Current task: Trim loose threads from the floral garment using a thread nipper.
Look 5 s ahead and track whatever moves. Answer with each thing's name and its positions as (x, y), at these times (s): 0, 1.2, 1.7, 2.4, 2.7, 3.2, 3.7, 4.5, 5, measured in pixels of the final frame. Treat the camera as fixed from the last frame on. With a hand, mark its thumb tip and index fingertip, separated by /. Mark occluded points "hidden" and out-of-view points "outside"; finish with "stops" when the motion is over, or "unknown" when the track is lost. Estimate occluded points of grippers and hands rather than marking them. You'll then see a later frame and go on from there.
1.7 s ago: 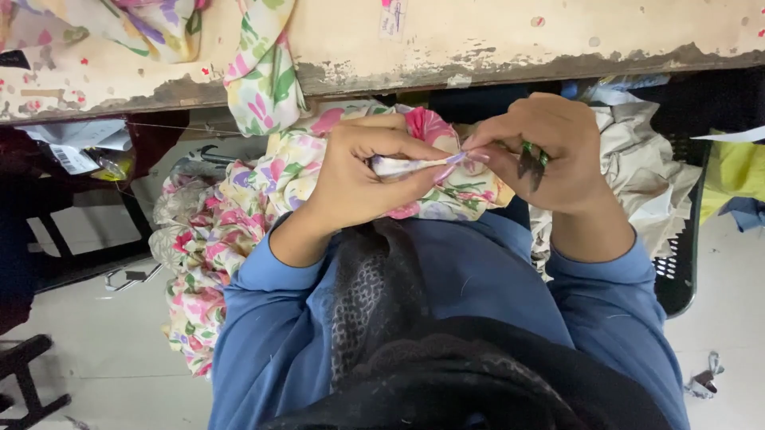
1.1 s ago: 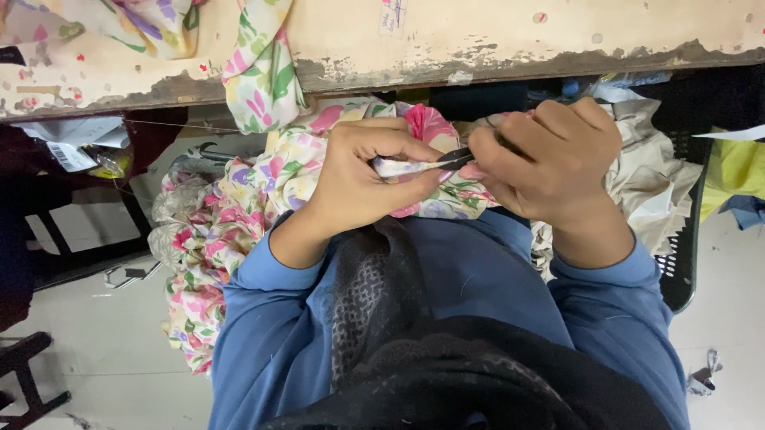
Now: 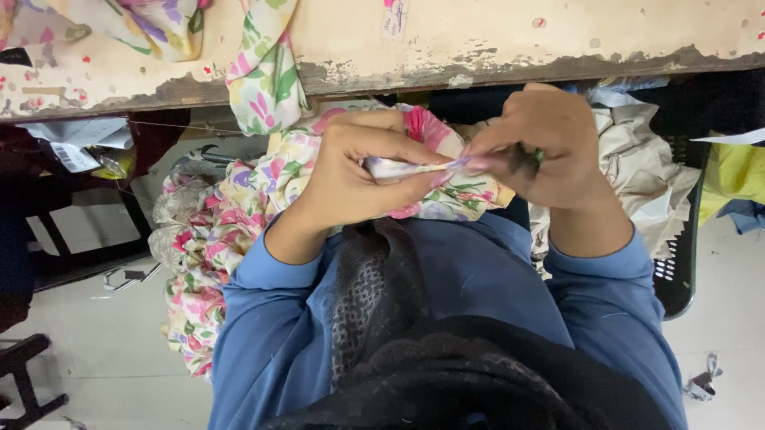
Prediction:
green and black thread nipper: (527, 159) (467, 149) (468, 148) (473, 143) (464, 150) (460, 153) (509, 151) (502, 215) (458, 148)
left hand: (446, 174)/(445, 155) (447, 162)/(442, 162) (441, 159)/(437, 159) (441, 167)/(439, 156) (444, 167)/(441, 157) (446, 167)/(442, 162) (444, 163)/(444, 150) (441, 152)/(442, 141) (446, 163)/(443, 155)
right hand: (475, 160)/(469, 158) (468, 159)/(478, 133) (454, 163)/(468, 134) (483, 157)/(469, 126) (468, 165)/(469, 135) (459, 164)/(470, 135) (466, 150)/(466, 148) (475, 249)/(451, 214) (463, 160)/(461, 134)

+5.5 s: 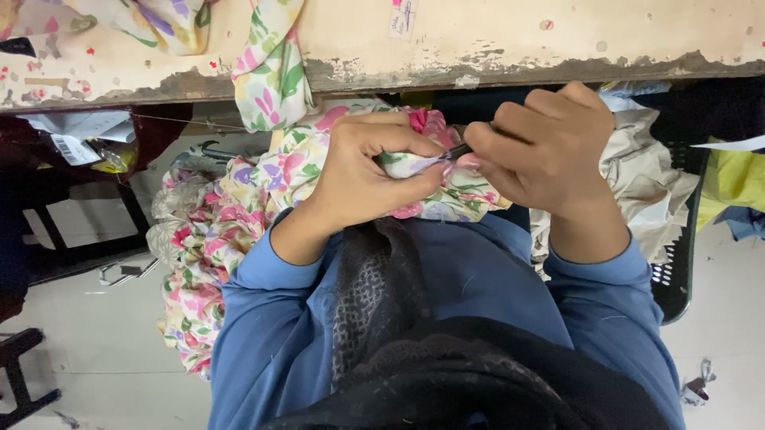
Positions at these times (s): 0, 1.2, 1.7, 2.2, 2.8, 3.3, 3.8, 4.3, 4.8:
floral garment: (430, 177) (432, 176) (430, 178) (427, 179) (444, 168) (439, 172) (456, 169) (450, 169) (443, 167)
green and black thread nipper: (464, 149) (470, 148) (468, 153) (460, 156) (678, 113) (613, 141) (591, 149) (561, 156) (498, 144)
left hand: (450, 162)/(446, 159) (444, 164)/(447, 157) (448, 170)/(451, 162) (446, 169)/(448, 162) (353, 167)/(356, 176) (412, 131)/(408, 83) (476, 166)/(496, 130) (471, 165)/(472, 154) (471, 163)/(472, 155)
right hand: (461, 157)/(475, 136) (477, 163)/(466, 134) (476, 163)/(480, 139) (457, 167)/(470, 139) (645, 99)/(643, 85) (567, 123)/(560, 120) (550, 135)/(543, 129) (501, 172)/(499, 131) (499, 164)/(496, 125)

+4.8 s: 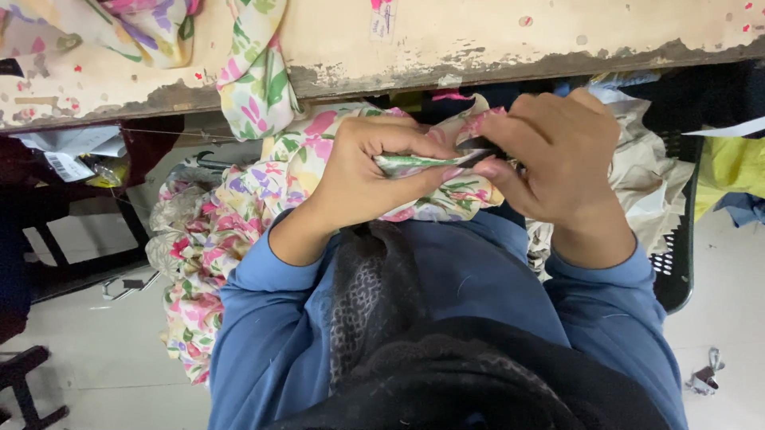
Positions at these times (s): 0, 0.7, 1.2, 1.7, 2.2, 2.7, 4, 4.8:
green and black thread nipper: (483, 148) (467, 156) (467, 151) (547, 138) (550, 135) (474, 151) (489, 154) (466, 151)
left hand: (456, 169)/(457, 161) (452, 169)/(450, 166) (458, 168)/(457, 163) (449, 180)/(456, 168) (448, 168)/(451, 161) (449, 168)/(454, 164) (451, 167)/(458, 165) (439, 167)/(449, 166)
right hand: (483, 169)/(481, 129) (469, 166)/(480, 142) (480, 156)/(476, 142) (492, 145)/(492, 145) (478, 138)/(482, 133) (483, 151)/(462, 129) (452, 185)/(447, 148) (473, 161)/(453, 134)

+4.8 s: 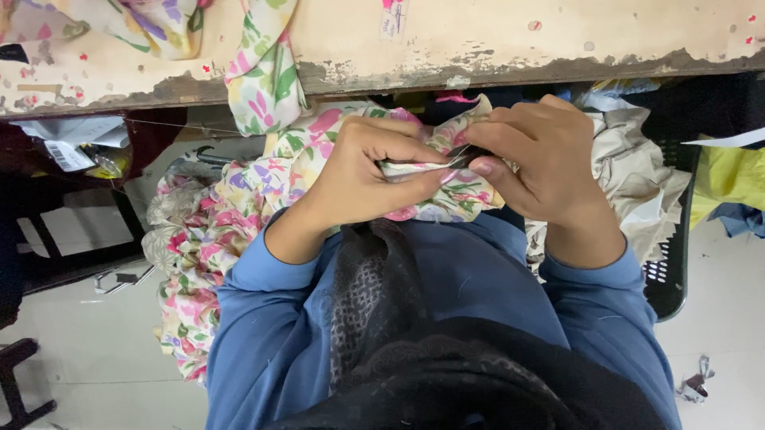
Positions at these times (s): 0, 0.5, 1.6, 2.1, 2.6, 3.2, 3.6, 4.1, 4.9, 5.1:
green and black thread nipper: (471, 153) (472, 154) (575, 95) (544, 143) (562, 174) (517, 172) (529, 145) (542, 130) (486, 134) (479, 132)
left hand: (445, 168)/(455, 167) (443, 172)/(451, 170) (431, 156)/(380, 145) (439, 162)/(383, 145) (448, 158)/(402, 155) (435, 159)/(390, 150) (448, 176)/(412, 154) (450, 180)/(476, 148) (446, 178)/(466, 125) (449, 178)/(467, 116)
right hand: (478, 163)/(458, 135) (476, 160)/(465, 135) (523, 79)/(540, 80) (485, 135)/(496, 97) (519, 183)/(518, 190) (463, 167)/(464, 130) (483, 124)/(476, 123) (491, 144)/(483, 111) (477, 142)/(471, 142) (475, 139)/(474, 139)

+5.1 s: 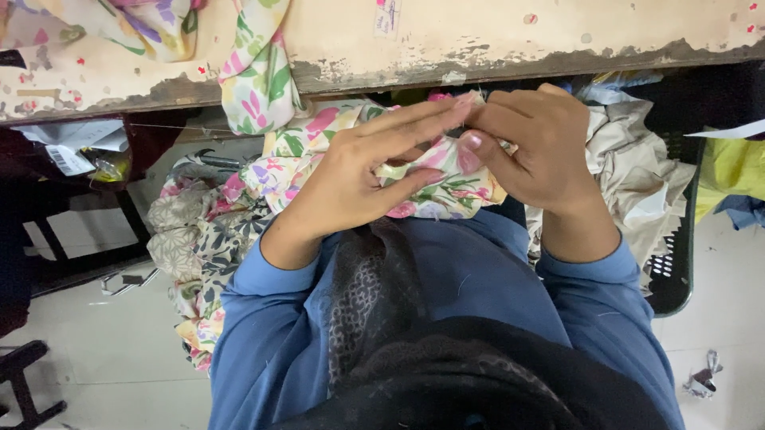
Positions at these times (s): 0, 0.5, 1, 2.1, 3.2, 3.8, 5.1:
floral garment: (430, 167) (427, 171) (424, 168) (415, 167) (416, 169) (430, 166) (449, 170)
green and black thread nipper: (476, 128) (522, 134) (541, 149) (463, 152) (454, 158) (679, 108) hidden
left hand: (445, 175)/(462, 112) (408, 142)/(423, 121) (446, 180)/(454, 142) (449, 167)/(448, 162) (450, 171)/(446, 160) (356, 184)/(364, 182) (366, 144)/(376, 148)
right hand: (471, 135)/(471, 135) (477, 126)/(470, 119) (495, 149)/(488, 146) (467, 160)/(474, 138) (460, 169)/(461, 143) (647, 87)/(633, 88) unknown

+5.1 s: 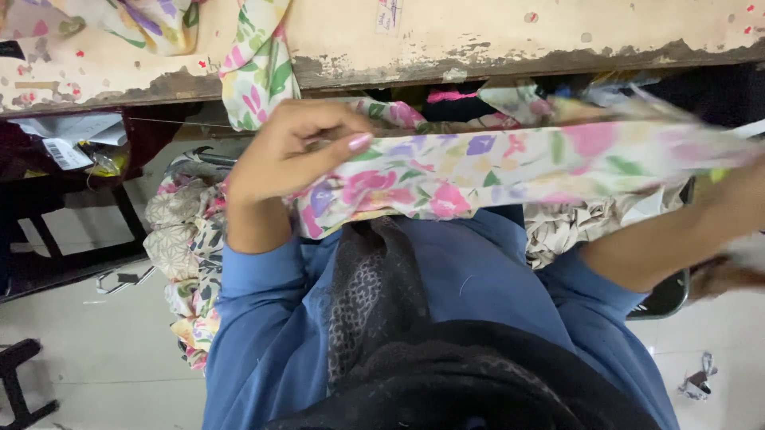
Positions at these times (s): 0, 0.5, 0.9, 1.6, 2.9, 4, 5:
floral garment: (448, 170) (449, 164) (457, 170) (447, 180) (432, 168) (413, 171) (354, 140)
green and black thread nipper: hidden (706, 127) (722, 135) (756, 152) (571, 204) (446, 134) (401, 53)
left hand: (365, 143)/(375, 147) (370, 114)/(397, 113) (357, 118)/(367, 116) (338, 164)/(329, 135) (454, 167)/(420, 170) (450, 176)/(453, 90) (512, 223)/(542, 162)

